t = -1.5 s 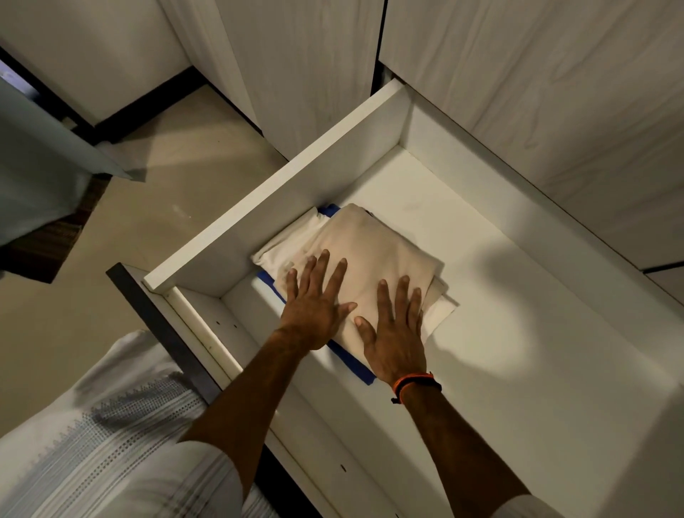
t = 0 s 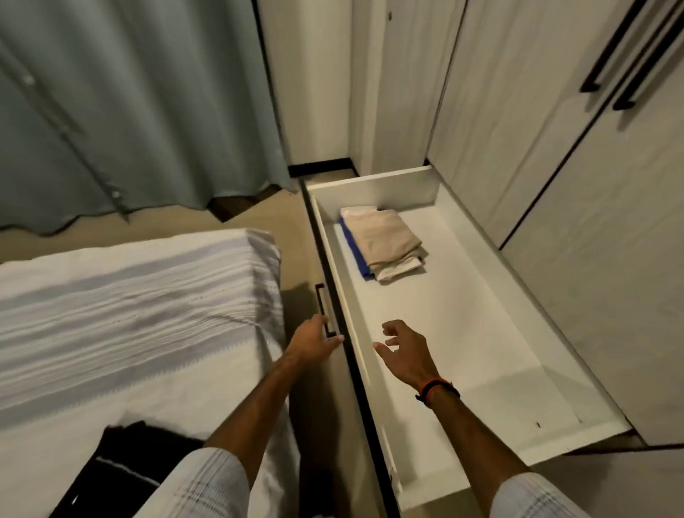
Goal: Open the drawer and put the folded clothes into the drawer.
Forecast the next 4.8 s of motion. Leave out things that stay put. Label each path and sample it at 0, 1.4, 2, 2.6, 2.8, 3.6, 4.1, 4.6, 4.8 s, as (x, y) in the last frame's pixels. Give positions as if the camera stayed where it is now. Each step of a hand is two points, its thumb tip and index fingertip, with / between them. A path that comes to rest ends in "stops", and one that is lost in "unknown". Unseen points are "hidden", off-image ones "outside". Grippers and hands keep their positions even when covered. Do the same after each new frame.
folded black shorts with white stripe: (123, 475) (123, 475) outside outside (115, 497) (335, 331) (402, 304) (420, 308) (424, 301)
left hand: (342, 338)/(326, 321) outside outside outside outside (299, 317)/(289, 302) (381, 276)/(377, 266) (406, 277)/(405, 267) (412, 275)/(410, 267)
right hand: (375, 346)/(384, 329) (152, 510)/(154, 485) (138, 486)/(164, 448) (120, 480)/(130, 453) (132, 455)/(138, 431) (363, 310)/(370, 295) (432, 301)/(444, 297) (452, 310)/(466, 310) (453, 306)/(465, 309)

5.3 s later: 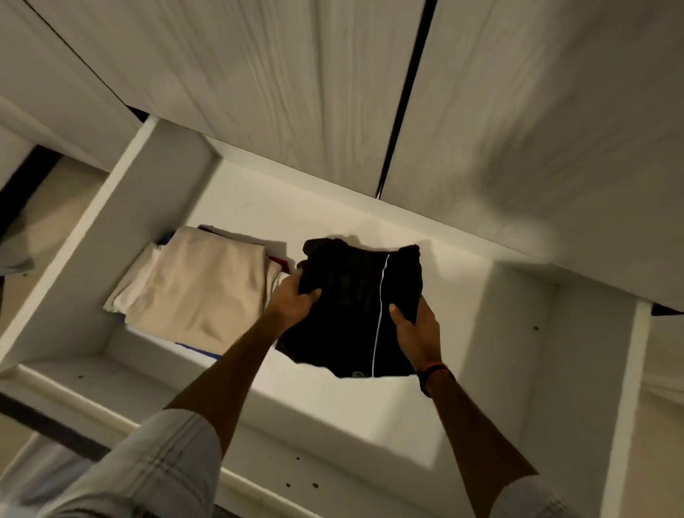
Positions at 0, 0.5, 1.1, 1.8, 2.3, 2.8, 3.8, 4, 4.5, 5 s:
folded black shorts with white stripe: (353, 310) (352, 272) (350, 271) (358, 272) stops
left hand: (320, 290)/(311, 274) (328, 291)/(328, 253) (337, 326)/(333, 288) (415, 474)/(370, 429) outside outside outside outside outside outside
right hand: (391, 307)/(404, 290) (374, 313)/(394, 276) (368, 328)/(380, 293) (473, 482)/(467, 419) outside outside outside outside outside outside

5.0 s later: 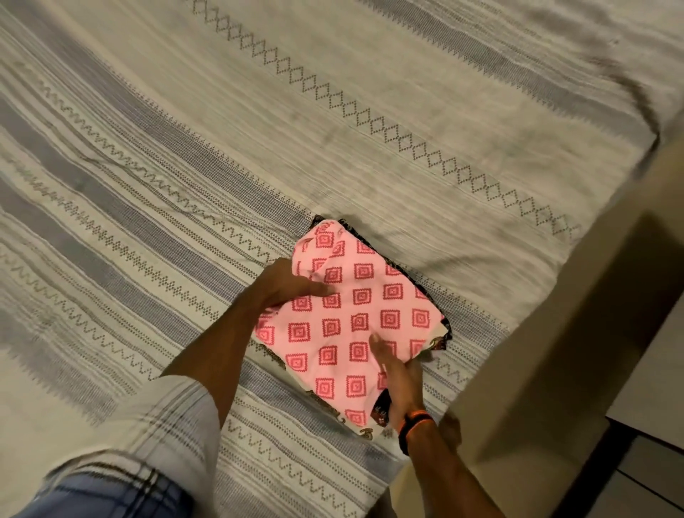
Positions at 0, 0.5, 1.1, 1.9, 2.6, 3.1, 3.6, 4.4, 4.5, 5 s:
pink patterned folded clothes stack: (347, 320) (397, 354) outside outside outside outside outside outside outside outside
left hand: (333, 296)/(320, 285) (376, 342)/(350, 314) outside outside outside outside outside outside outside outside
right hand: (368, 343)/(376, 330) (446, 371)/(447, 360) outside outside outside outside outside outside outside outside

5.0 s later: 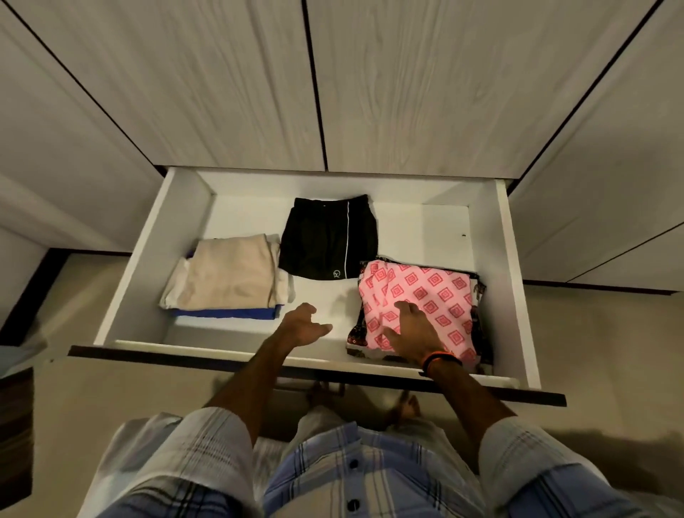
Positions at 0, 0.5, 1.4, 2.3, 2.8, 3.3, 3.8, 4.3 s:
white wardrobe drawer: (326, 278) (326, 278) (319, 278) (324, 235) (329, 217) (332, 207) stops
left hand: (332, 326)/(312, 311) (298, 355)/(290, 335) (291, 428)/(277, 361) (298, 326)/(293, 267) (309, 261)/(302, 211) (315, 211)/(276, 189) (322, 175)/(307, 188) (320, 184)/(314, 185)
right hand: (385, 326)/(397, 303) (336, 353)/(347, 335) (351, 429)/(346, 379) (354, 326)/(351, 274) (358, 264)/(356, 217) (355, 215)/(386, 190) (352, 194)/(352, 189) (347, 186)/(345, 174)

